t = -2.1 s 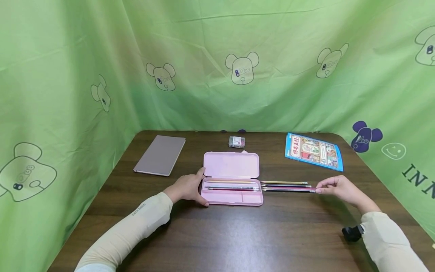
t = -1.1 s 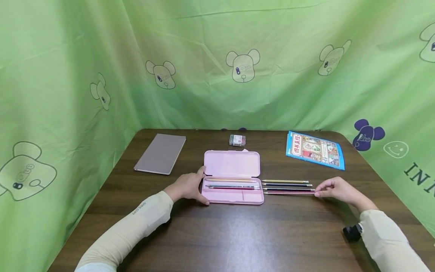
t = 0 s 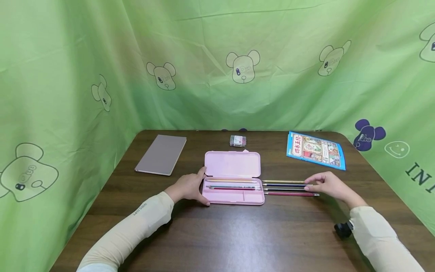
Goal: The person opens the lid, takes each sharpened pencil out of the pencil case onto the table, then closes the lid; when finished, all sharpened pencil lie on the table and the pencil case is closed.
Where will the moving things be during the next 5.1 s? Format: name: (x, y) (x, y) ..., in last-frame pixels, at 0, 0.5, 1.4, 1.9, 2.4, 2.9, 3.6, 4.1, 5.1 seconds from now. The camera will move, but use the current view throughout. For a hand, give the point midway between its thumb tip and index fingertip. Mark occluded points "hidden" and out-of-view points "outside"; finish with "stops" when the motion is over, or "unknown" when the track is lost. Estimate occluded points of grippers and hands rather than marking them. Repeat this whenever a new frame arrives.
yellow pencil: (232, 180) (232, 180) (232, 180) (232, 180) (233, 183) (235, 183) (243, 180) (259, 181) (291, 189)
right hand: (310, 188) (296, 186) (268, 183) (259, 186) (259, 189) (261, 190) (270, 183) (287, 184) (321, 194)

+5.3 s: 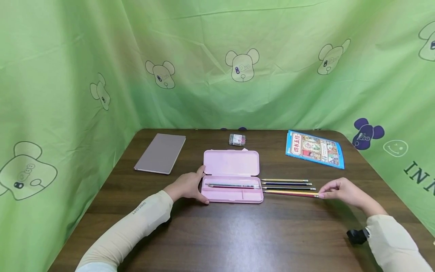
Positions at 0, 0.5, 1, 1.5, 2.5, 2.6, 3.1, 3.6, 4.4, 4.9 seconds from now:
right hand: (324, 197) (324, 201) (321, 201) (321, 197) (299, 188) (295, 187) (277, 184) (263, 184) (259, 188) (260, 188)

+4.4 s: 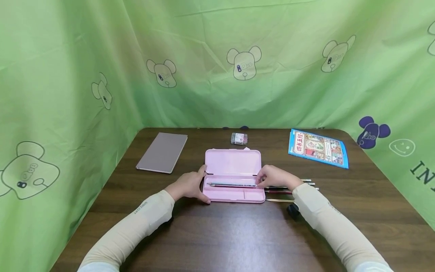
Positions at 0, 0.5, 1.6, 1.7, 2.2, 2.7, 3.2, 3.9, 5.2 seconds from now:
light blue pencil: (233, 184) (234, 185) (251, 179) (255, 179) (270, 184) (287, 196) (295, 204) (296, 208) (283, 207)
right hand: (260, 188) (262, 188) (281, 182) (285, 183) (303, 189) (322, 200) (331, 209) (331, 209) (278, 186)

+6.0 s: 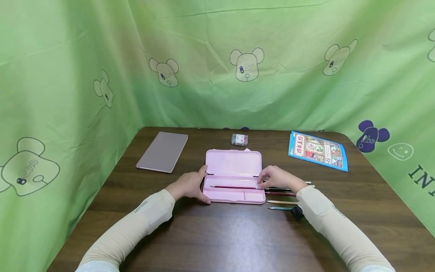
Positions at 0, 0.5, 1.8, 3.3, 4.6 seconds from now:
dark red pencil: (235, 187) (236, 185) (250, 182) (293, 192) (294, 198)
right hand: (262, 188) (260, 189) (274, 182) (324, 195) (322, 198)

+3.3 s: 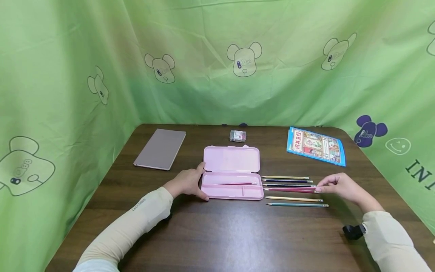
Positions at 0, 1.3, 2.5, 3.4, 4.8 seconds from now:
pink pencil: (232, 184) (232, 184) (232, 184) (232, 184) (241, 180)
right hand: (322, 191) (320, 194) (287, 179) (261, 182) (269, 179)

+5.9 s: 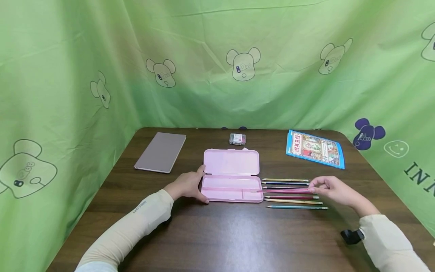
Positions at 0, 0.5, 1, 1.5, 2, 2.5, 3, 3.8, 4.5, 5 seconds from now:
pink pencil: (285, 191) (295, 206) (295, 212) (295, 212) (291, 214) stops
right hand: (316, 192) (332, 206) (330, 213) (327, 213) (315, 198) (298, 187) (280, 178) (260, 160) (265, 161) (261, 184)

